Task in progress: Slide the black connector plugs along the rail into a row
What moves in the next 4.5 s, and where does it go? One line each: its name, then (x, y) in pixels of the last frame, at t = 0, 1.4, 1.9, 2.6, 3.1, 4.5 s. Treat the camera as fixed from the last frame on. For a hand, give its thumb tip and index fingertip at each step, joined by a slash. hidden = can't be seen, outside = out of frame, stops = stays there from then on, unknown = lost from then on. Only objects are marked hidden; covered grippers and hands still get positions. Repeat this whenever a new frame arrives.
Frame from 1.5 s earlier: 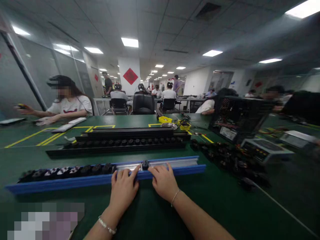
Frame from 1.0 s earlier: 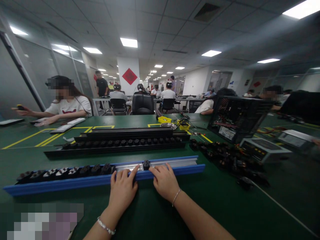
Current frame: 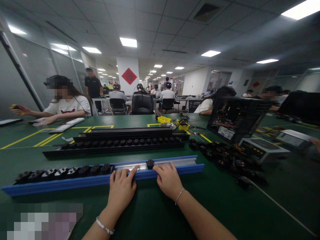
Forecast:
black connector plug: (150, 164) (157, 164) (164, 162) (168, 162) (169, 161) (181, 160)
left hand: (132, 180)/(137, 166) (132, 180)/(137, 166) (132, 180)/(137, 166) (132, 179)/(137, 166) (132, 179)/(137, 166) (124, 172)/(117, 164)
right hand: (158, 175)/(151, 168) (166, 174)/(159, 168) (172, 171)/(167, 167) (170, 167)/(170, 165) (167, 162)/(167, 157) (178, 161)/(180, 157)

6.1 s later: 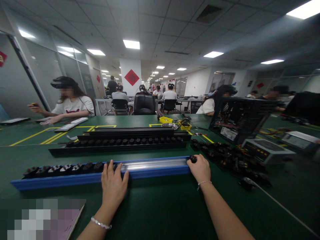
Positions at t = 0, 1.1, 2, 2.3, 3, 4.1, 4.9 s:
black connector plug: (194, 159) (200, 158) (206, 158) (207, 158) (228, 149) hidden hidden
right hand: (190, 160)/(193, 157) (196, 159)/(198, 157) (202, 158)/(205, 156) (204, 158)/(207, 156) (225, 151)/(230, 148) (185, 159)/(182, 155) (185, 159)/(182, 155)

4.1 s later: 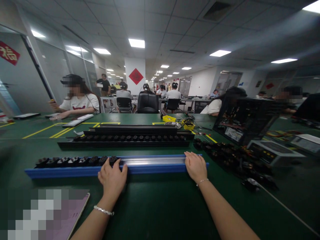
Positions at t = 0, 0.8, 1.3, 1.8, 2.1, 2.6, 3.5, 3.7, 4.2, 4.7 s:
black connector plug: (114, 160) (120, 160) (123, 160) (126, 160) (127, 160) (127, 160) (133, 160) (135, 160) (136, 160) (139, 160)
left hand: (124, 164)/(119, 160) (128, 164)/(126, 159) (131, 164)/(128, 159) (134, 165)/(131, 158) (134, 164)/(132, 159) (135, 165)/(132, 159) (139, 167)/(137, 159) (140, 168)/(139, 161) (137, 168)/(130, 160) (138, 169)/(134, 161)

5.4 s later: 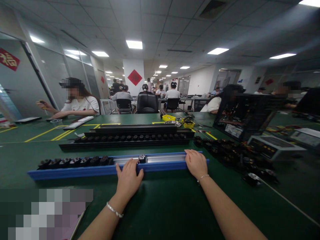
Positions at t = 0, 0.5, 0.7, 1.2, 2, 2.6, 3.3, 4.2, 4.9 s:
black connector plug: (142, 159) (145, 158) (146, 159) (149, 158) (152, 157) (158, 156) (161, 156) (168, 155) (174, 155)
left hand: (140, 169)/(139, 160) (141, 170)/(141, 160) (141, 170)/(142, 160) (142, 171)/(145, 160) stops
right hand: (188, 155)/(185, 151) (188, 155)/(185, 151) (186, 155)/(183, 151) (159, 159)/(160, 151) (150, 159)/(152, 154) (157, 158)/(157, 155) (160, 158)/(160, 154) (168, 157)/(167, 156) (172, 156)/(173, 156)

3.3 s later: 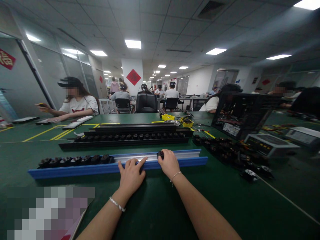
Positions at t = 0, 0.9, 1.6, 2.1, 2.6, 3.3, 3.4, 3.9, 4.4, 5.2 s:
black connector plug: (161, 155) (168, 153) (173, 153) (178, 152) (181, 152) (185, 151) (185, 152) (186, 153) (187, 153) (189, 153)
right hand: (160, 156)/(160, 153) (167, 155)/(167, 154) (172, 154)/(172, 154) (176, 154)/(178, 153) (179, 153)/(180, 152) (182, 153)/(185, 151) (183, 153)/(185, 151) (183, 154)/(185, 154) (184, 154)/(186, 153) (186, 154)/(187, 152)

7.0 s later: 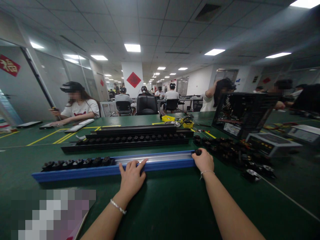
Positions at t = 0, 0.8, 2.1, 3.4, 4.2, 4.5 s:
black connector plug: (198, 152) (202, 152) (204, 152) (210, 153) (242, 148) (240, 146)
right hand: (195, 154)/(198, 150) (199, 153)/(203, 147) (199, 154)/(200, 150) (205, 153)/(209, 152) (237, 148)/(246, 149) (236, 149)/(241, 146)

